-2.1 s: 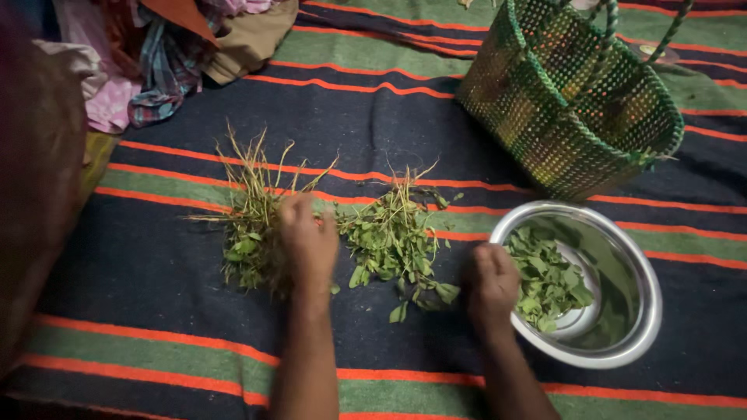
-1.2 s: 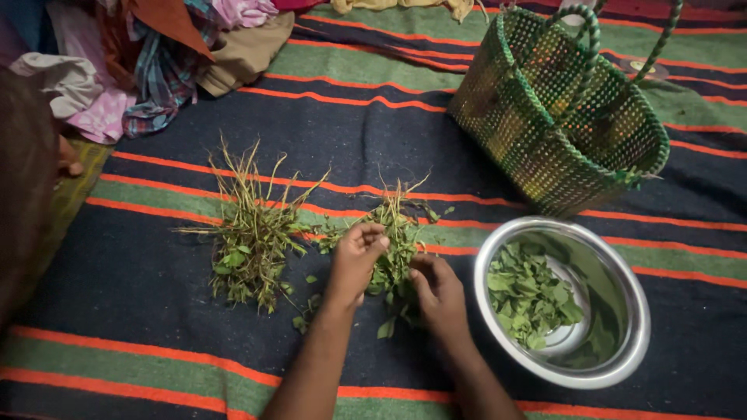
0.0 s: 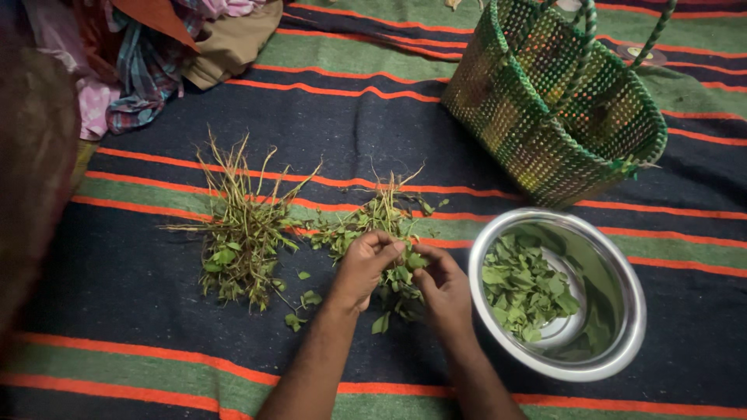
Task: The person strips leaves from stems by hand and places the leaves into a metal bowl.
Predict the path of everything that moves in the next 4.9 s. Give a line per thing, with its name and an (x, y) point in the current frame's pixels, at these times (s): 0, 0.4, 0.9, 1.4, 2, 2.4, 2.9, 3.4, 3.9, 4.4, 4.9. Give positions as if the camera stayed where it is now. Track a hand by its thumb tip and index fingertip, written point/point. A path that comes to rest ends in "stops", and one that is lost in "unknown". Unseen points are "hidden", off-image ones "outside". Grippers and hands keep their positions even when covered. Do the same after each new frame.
short leafy sprig: (407, 259) (407, 257) (404, 255) (402, 257) (355, 242) hidden hidden hidden hidden hidden hidden
small sprig of broad leaves: (393, 313) (393, 313) (393, 313) (393, 313) (393, 313) (393, 313) (393, 313) (385, 317) (406, 314) (414, 313) (418, 305)
left hand: (400, 246)/(399, 245) (398, 243)/(396, 243) (394, 239)/(393, 243) (390, 237)/(390, 242) (344, 223)/(349, 223) (373, 241)/(369, 224) (331, 228)/(323, 214) (318, 220)/(303, 207) (340, 231)/(336, 234) (371, 249)/(370, 240) (362, 227)/(363, 221)
right hand: (415, 272)/(416, 247) (422, 265)/(424, 248) (434, 258)/(432, 255) (415, 269)/(417, 249) (425, 266)/(417, 251) (419, 279)/(424, 234) (407, 281)/(402, 269) (389, 295)/(389, 269) (413, 273)/(420, 267) (423, 267)/(426, 261) (439, 258)/(443, 246)

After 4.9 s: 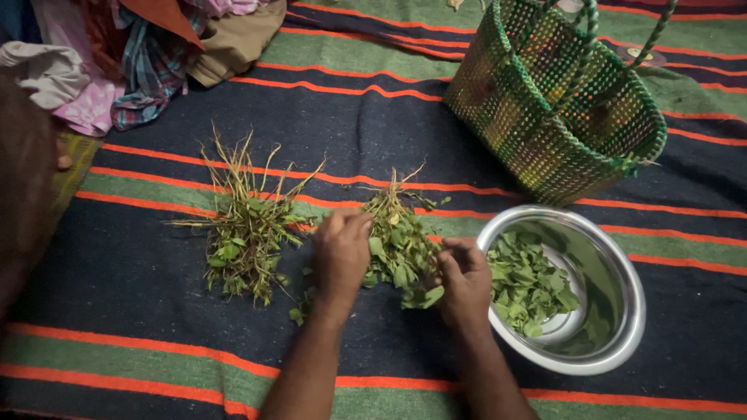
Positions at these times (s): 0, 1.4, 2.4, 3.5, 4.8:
leafy stem with long pale root: hidden (404, 238) (407, 242) (402, 237) (385, 239)
left hand: (365, 222)/(366, 217) (407, 241)/(412, 235) (406, 240)/(415, 237) (405, 242)/(412, 238) (383, 228)/(398, 229)
right hand: (442, 254)/(445, 243) (414, 260)/(418, 240) (442, 253)/(434, 261) (408, 268)/(412, 254) (405, 270)/(407, 260)

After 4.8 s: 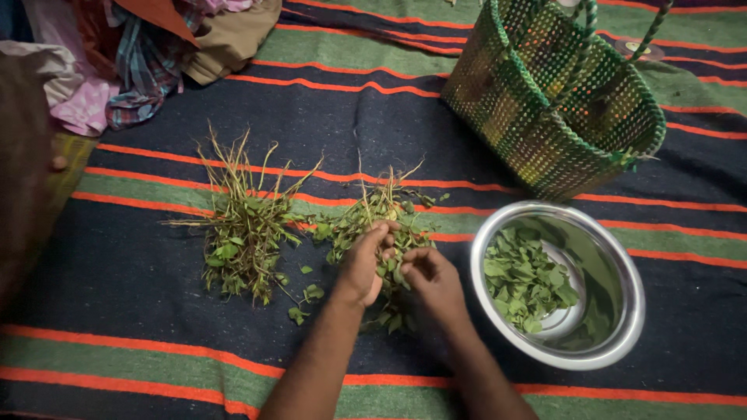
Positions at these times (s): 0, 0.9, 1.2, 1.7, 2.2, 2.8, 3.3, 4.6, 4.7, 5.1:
leafy stem with long pale root: (383, 238) (396, 231) (394, 229) (391, 226) (388, 226) (389, 222) (394, 222) (399, 225) (387, 222) (368, 215)
left hand: (381, 228)/(395, 228) (405, 240)/(410, 235) (404, 238)/(407, 232) (401, 238)/(404, 231) (388, 227)/(398, 220) (384, 227)/(388, 220) (396, 235)/(402, 227) (409, 243)/(412, 242) (394, 240)/(398, 237) (375, 222)/(379, 217)
right hand: (403, 269)/(405, 259) (412, 262)/(413, 245) (414, 259)/(417, 254) (427, 266)/(421, 261) (399, 271)/(400, 267) (417, 260)/(404, 267) (408, 272)/(397, 264) (418, 267)/(421, 264) (427, 272)/(427, 269) (445, 269)/(442, 260)

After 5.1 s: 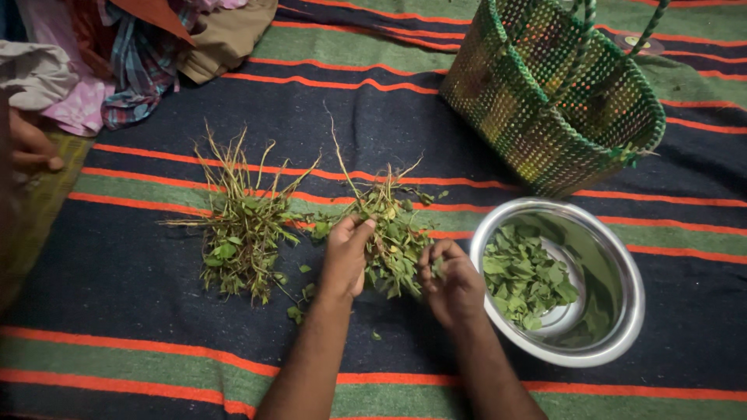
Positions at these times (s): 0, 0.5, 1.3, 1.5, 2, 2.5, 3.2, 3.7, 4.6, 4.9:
leafy stem with long pale root: (365, 215) (366, 216) (345, 215) (367, 215) (373, 215) (367, 214) (365, 213) (367, 227) (368, 225) (372, 230)
left hand: (373, 221)/(377, 216) (379, 224)/(378, 216) (362, 217)/(358, 215) (377, 220)/(375, 213) (395, 237)/(391, 221) (392, 232)/(386, 214) (389, 229)/(383, 213) (392, 228)/(383, 223) (401, 233)/(392, 228) (395, 228)/(387, 222)
right hand: (443, 268)/(440, 259) (404, 266)/(401, 269) (397, 271)/(399, 264) (402, 263)/(397, 264) (406, 270)/(396, 261) (403, 263)/(398, 255) (407, 268)/(402, 274) (388, 273)/(393, 269) (399, 268)/(391, 263) (405, 272)/(393, 262)

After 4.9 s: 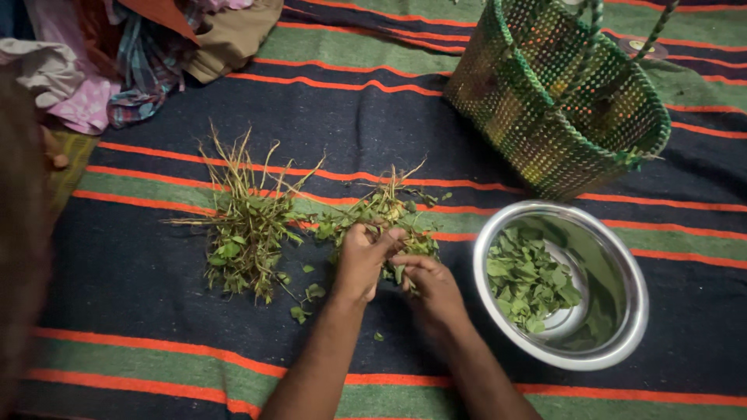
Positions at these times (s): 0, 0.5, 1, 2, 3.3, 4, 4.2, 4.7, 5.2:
leafy stem with long pale root: (373, 230) (384, 227) (398, 228) (413, 234) stops
left hand: (396, 229)/(388, 222) (403, 243)/(407, 228) (398, 254)/(396, 236) (416, 248)/(418, 245) (414, 260)/(415, 233) (408, 256)/(413, 235) (408, 253)/(413, 232) (416, 257)/(413, 248) (412, 250)/(414, 239)
right hand: (406, 272)/(394, 262) (432, 256)/(436, 251) (405, 267)/(404, 258) (428, 262)/(430, 260) (414, 257)/(416, 253) (421, 262)/(414, 250) (434, 257)/(429, 256) (417, 255)/(414, 251) (420, 254)/(423, 251)

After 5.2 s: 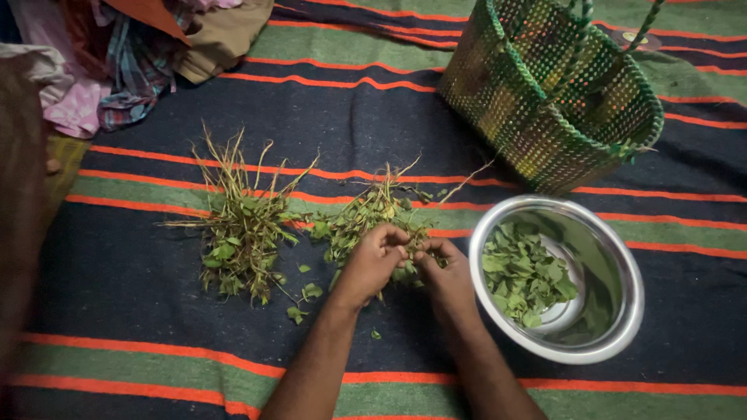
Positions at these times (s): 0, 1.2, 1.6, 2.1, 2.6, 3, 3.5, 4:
leafy stem with long pale root: (411, 233) (364, 215) (381, 218) (378, 217) (387, 218) (273, 207) hidden hidden
left hand: (408, 249)/(410, 238) (366, 217)/(377, 216) (383, 223)/(398, 227) (380, 222)/(394, 224) (389, 226)/(404, 230) (282, 211)/(281, 207) (296, 215)/(275, 194) (369, 246)/(376, 239)
right hand: (417, 253)/(419, 249) (408, 261)/(410, 256) (398, 267)/(396, 257) (412, 271)/(412, 272) (427, 263)/(420, 262) (484, 243)/(490, 241) (454, 246)/(463, 225) (393, 291)/(388, 265)

